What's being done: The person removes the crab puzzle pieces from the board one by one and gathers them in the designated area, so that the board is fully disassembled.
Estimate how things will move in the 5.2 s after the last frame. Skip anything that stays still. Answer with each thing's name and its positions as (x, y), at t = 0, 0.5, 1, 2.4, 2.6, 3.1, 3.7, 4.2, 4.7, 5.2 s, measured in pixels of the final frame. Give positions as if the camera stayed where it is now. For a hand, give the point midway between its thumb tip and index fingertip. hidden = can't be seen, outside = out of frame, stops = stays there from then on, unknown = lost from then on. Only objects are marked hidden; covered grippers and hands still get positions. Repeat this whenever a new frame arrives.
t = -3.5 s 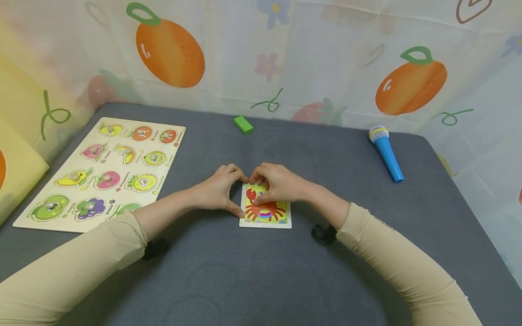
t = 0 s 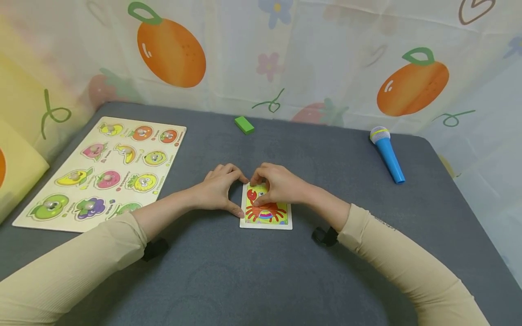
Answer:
jigsaw piece with red crab claw: (253, 194) (253, 194) (253, 194) (252, 193) (252, 193) (252, 193) (253, 192) (254, 192) (253, 189) (261, 180)
right hand: (248, 195) (247, 196) (245, 196) (245, 195) (247, 193) (249, 191) (249, 190) (249, 184) (250, 182) (257, 173)

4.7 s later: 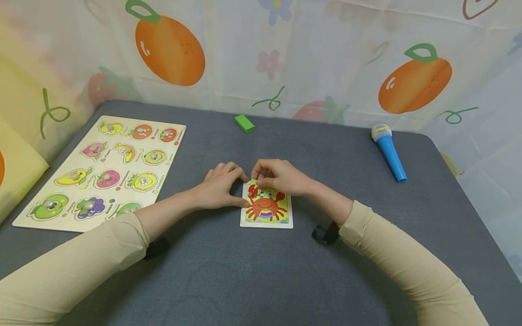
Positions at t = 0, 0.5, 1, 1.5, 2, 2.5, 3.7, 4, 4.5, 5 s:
jigsaw piece with red crab claw: (254, 188) (261, 179) (280, 167) (298, 163) (307, 166) stops
right hand: (250, 181) (257, 172) (274, 159) (293, 156) (302, 160) (302, 163) (296, 156) (285, 161) (265, 177) (258, 190)

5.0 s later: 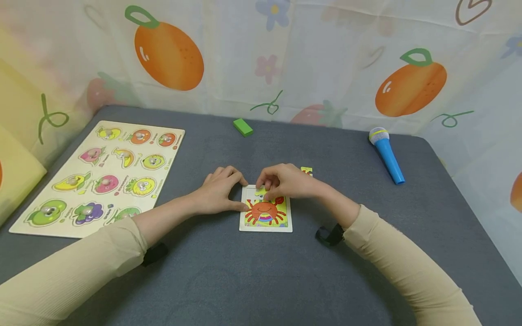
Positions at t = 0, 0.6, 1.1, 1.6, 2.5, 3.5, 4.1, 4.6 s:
jigsaw piece with crab eyes: (263, 194) (263, 194) (263, 194) (263, 194) (264, 193) (265, 194) (266, 187) (278, 175)
right hand: (257, 194) (257, 197) (255, 198) (256, 198) (255, 198) (256, 188) (258, 180) (268, 169)

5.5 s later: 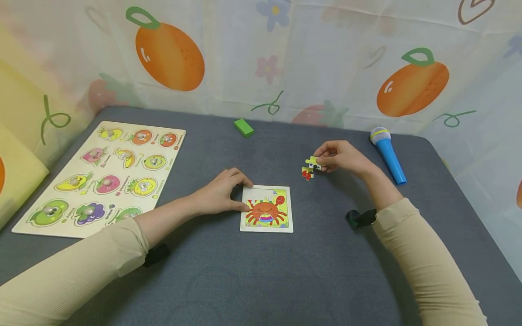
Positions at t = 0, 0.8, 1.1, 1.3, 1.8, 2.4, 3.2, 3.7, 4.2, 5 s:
jigsaw piece with crab eyes: (316, 163) (323, 171) (323, 172) (323, 172) (322, 172) (322, 173) hidden hidden (324, 171) (324, 171)
right hand: (310, 159) (319, 168) (318, 169) (318, 170) (318, 170) (318, 170) (292, 169) (275, 187) (271, 196) (271, 197)

